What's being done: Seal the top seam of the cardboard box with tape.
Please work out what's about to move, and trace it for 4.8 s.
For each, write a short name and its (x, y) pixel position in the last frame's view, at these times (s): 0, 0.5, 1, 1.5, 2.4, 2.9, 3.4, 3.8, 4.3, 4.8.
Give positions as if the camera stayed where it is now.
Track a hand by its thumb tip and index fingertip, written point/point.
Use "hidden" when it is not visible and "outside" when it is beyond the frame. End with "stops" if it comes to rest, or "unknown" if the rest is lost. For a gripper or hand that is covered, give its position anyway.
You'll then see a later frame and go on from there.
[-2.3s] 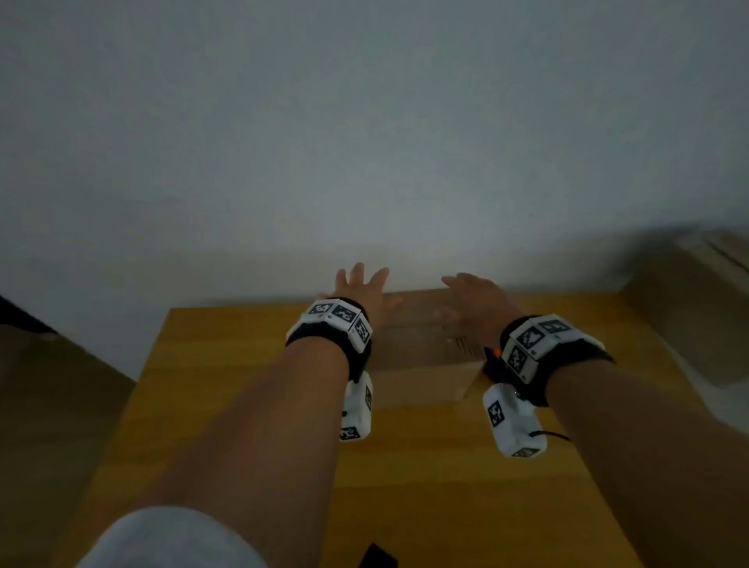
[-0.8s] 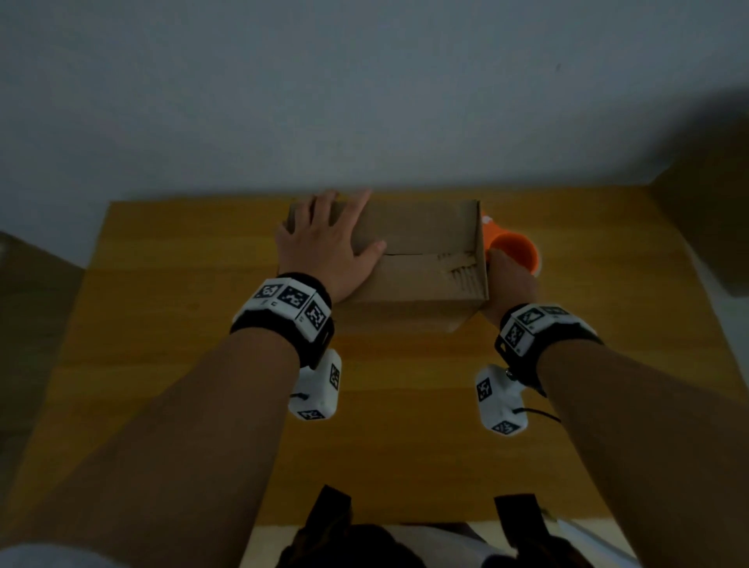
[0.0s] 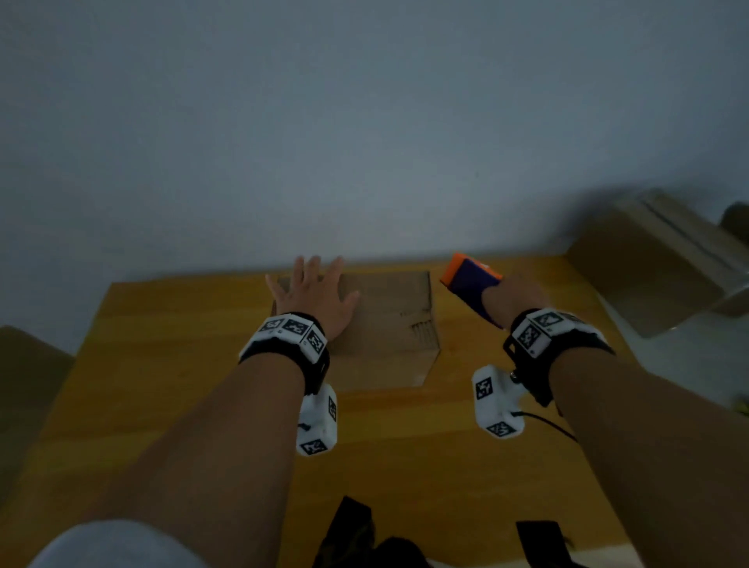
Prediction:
orange and purple tape dispenser: (473, 285) (417, 234) (328, 250) (298, 256) (292, 250) (233, 271) (204, 267) (212, 265) (201, 274) (225, 269)
left hand: (357, 289)/(339, 256) (358, 223)/(377, 233) (320, 215)/(330, 230) (323, 233)/(333, 237) (314, 217)/(330, 229) (293, 230)/(313, 243) (300, 240)/(316, 253) (287, 230)/(319, 254) (294, 226)/(320, 254) (276, 232)/(316, 257)
right hand: (496, 298)/(499, 305) (480, 194)/(482, 221) (433, 200)/(434, 225) (424, 201)/(431, 224) (415, 203)/(413, 226) (356, 236)/(378, 257) (359, 244)/(373, 255) (362, 246)/(380, 259) (360, 249)/(379, 262) (356, 235)/(379, 255)

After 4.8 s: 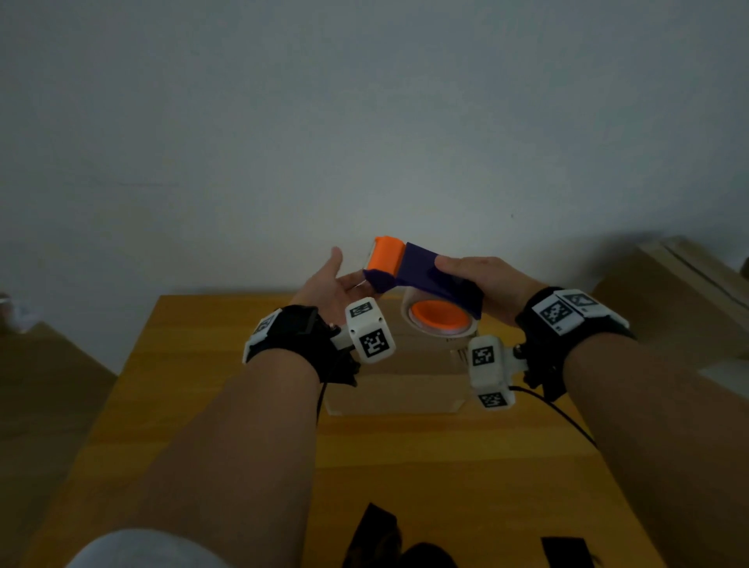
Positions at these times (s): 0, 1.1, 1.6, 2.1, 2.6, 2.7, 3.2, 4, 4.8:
small brown cardboard box: (398, 357) (398, 357) (398, 357) (398, 357) (398, 357) (398, 357) (407, 360) stops
orange and purple tape dispenser: (426, 282) (386, 299) (409, 304) (402, 311) (401, 315) (401, 315) (407, 317) (492, 319) (479, 325)
left hand: (340, 256)/(374, 281) (319, 305)/(307, 316) (291, 331)/(285, 345) (301, 339)/(303, 348) (332, 343)/(327, 355) (326, 333)/(326, 344) (343, 318)/(334, 327) (340, 319)/(334, 328) (416, 334)/(374, 280)
right hand: (427, 263)/(434, 282) (410, 316)/(408, 287) (438, 322)/(428, 294) (430, 330)/(419, 301) (427, 333)/(416, 302) (427, 333)/(419, 303) (432, 334)/(421, 304) (525, 339)/(506, 310) (503, 341)/(501, 321)

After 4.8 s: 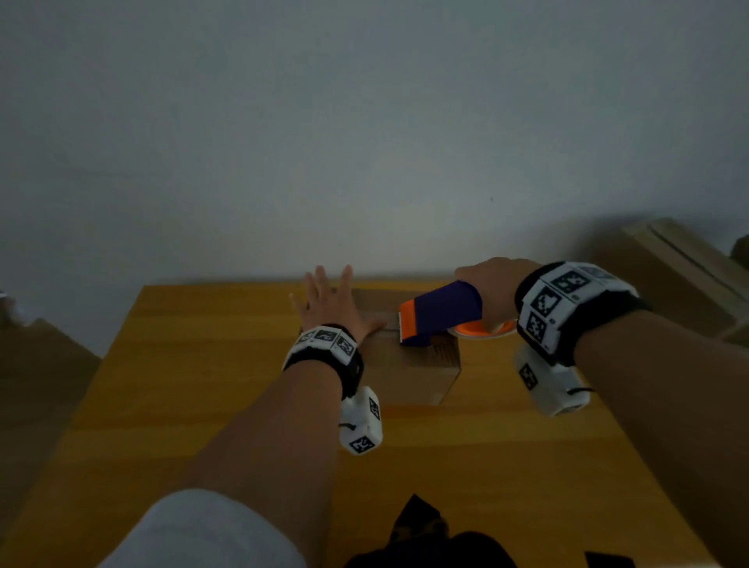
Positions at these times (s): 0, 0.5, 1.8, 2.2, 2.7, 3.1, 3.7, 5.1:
small brown cardboard box: (380, 347) (338, 339) (347, 343) (344, 342) (346, 341) (345, 342) (346, 341) (353, 331)
orange and purple tape dispenser: (449, 310) (401, 306) (426, 309) (426, 310) (427, 309) (426, 310) (428, 304) (470, 316)
left hand: (387, 319)/(345, 266) (322, 303)/(310, 273) (366, 352)/(348, 283) (372, 380)/(373, 286) (365, 314)/(343, 276) (366, 312)/(348, 282) (369, 314)/(346, 281) (379, 317)/(344, 280)
right hand: (472, 326)/(472, 306) (429, 323)/(419, 286) (445, 318)/(443, 298) (438, 326)/(441, 295) (446, 319)/(442, 298) (446, 319)/(442, 296) (458, 319)/(447, 292) (474, 329)/(483, 294)

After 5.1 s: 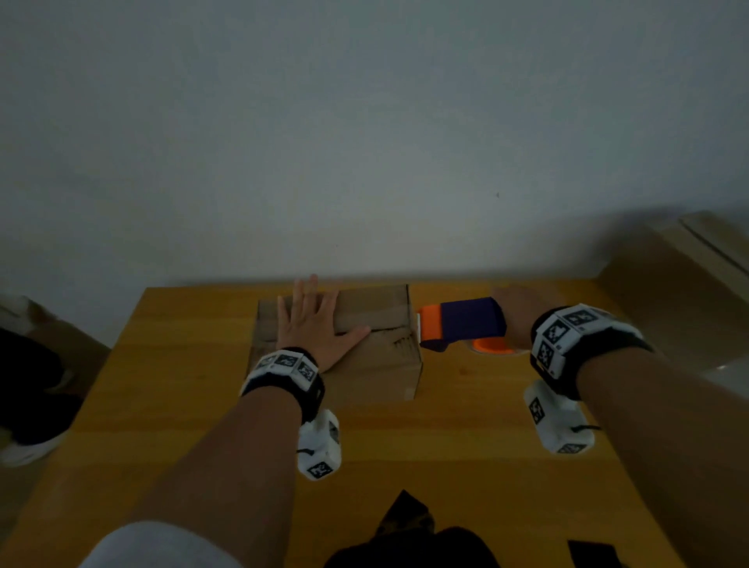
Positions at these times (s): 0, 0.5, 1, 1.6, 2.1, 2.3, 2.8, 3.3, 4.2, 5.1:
small brown cardboard box: (337, 343) (324, 341) (323, 340) (321, 341) (322, 341) (322, 343) (316, 344) (327, 346) (312, 356) (308, 365)
orange and purple tape dispenser: (468, 324) (459, 333) (455, 318) (453, 326) (438, 319) (420, 319) (433, 350) (430, 351) hidden (382, 366)
left hand: (368, 326)/(335, 285) (412, 356)/(399, 282) (411, 376)/(407, 282) (411, 375)/(413, 286) (412, 378)/(415, 297) (412, 378)/(413, 295) (412, 360)/(401, 281) (336, 318)/(317, 285) (289, 360)/(282, 311) (294, 359)/(285, 340)
right hand: (471, 340)/(484, 300) (465, 348)/(481, 336) (472, 326)/(478, 301) (472, 339)/(486, 309) (475, 310)/(479, 309) (454, 289)/(464, 289) (451, 383)/(475, 359) (456, 358)/(462, 358) (364, 325)/(395, 355) (332, 338)/(384, 306)

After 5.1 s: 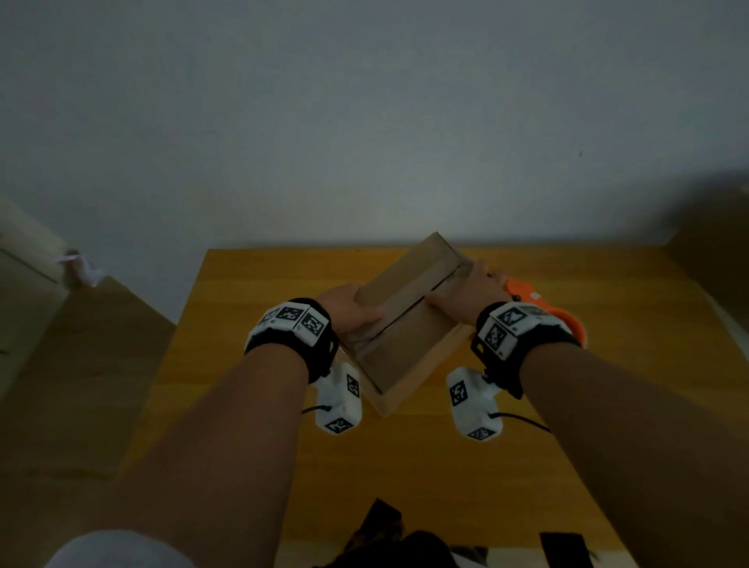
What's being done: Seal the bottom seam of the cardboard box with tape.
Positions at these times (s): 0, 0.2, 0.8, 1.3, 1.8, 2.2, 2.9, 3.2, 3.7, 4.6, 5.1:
small brown cardboard box: (405, 319) (404, 318) (436, 341) (441, 342) (446, 340) (447, 343) (455, 351) stops
orange and purple tape dispenser: (545, 309) (545, 309) (545, 309) (550, 308) (555, 307) (553, 307) (606, 226) (620, 199) (604, 212) (601, 204) (596, 207)
left hand: (389, 312)/(370, 297) (386, 328)/(368, 301) (419, 312)/(386, 271) (413, 288)/(408, 256) (428, 257)/(421, 257) (421, 256)/(413, 261) (444, 221)/(440, 222) (461, 178)/(477, 193) (455, 204)/(464, 214) (439, 236)/(430, 237) (425, 227)/(426, 236)
right hand: (425, 294)/(469, 265) (394, 312)/(461, 251) (460, 280)/(471, 260) (477, 289)/(472, 284) (527, 285)/(528, 312) (518, 335)/(545, 337) (577, 226)/(579, 243) (553, 177)/(572, 217) (536, 181)/(550, 218) (510, 218)/(521, 221) (523, 255)/(523, 214)

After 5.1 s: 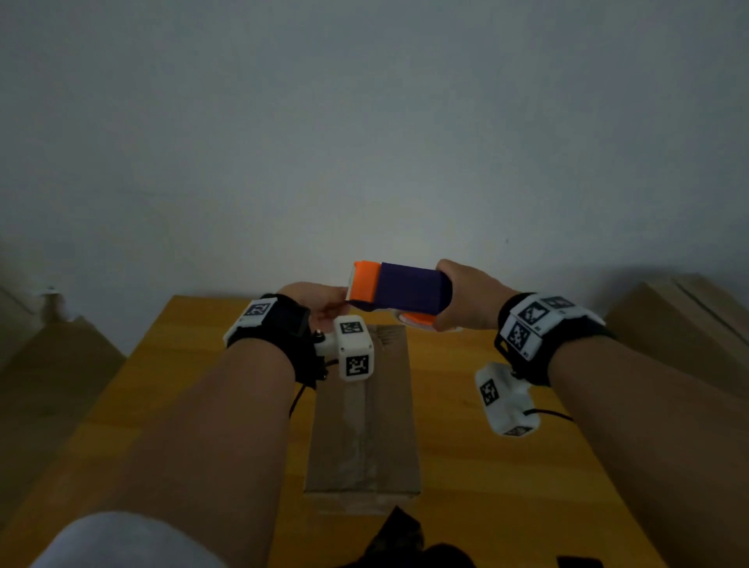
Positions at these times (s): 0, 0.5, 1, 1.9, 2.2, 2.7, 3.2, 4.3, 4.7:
orange and purple tape dispenser: (405, 292) (458, 309) (462, 314) (453, 324) (454, 325) (452, 325) (445, 320) (450, 369) (449, 381)
left hand: (350, 293)/(345, 301) (315, 312)/(316, 317) (328, 320)/(325, 324) (327, 326)/(312, 326) (360, 321)/(358, 322) (401, 327)/(403, 325) (399, 326)/(400, 327) (346, 340)/(345, 329) (331, 336)/(332, 331)
right hand: (427, 326)/(430, 290) (490, 336)/(486, 304) (465, 329)/(481, 305) (457, 341)/(474, 316) (457, 341)/(473, 316) (455, 341)/(472, 316) (479, 319)/(468, 296) (453, 389)/(468, 382) (450, 389)/(456, 360)

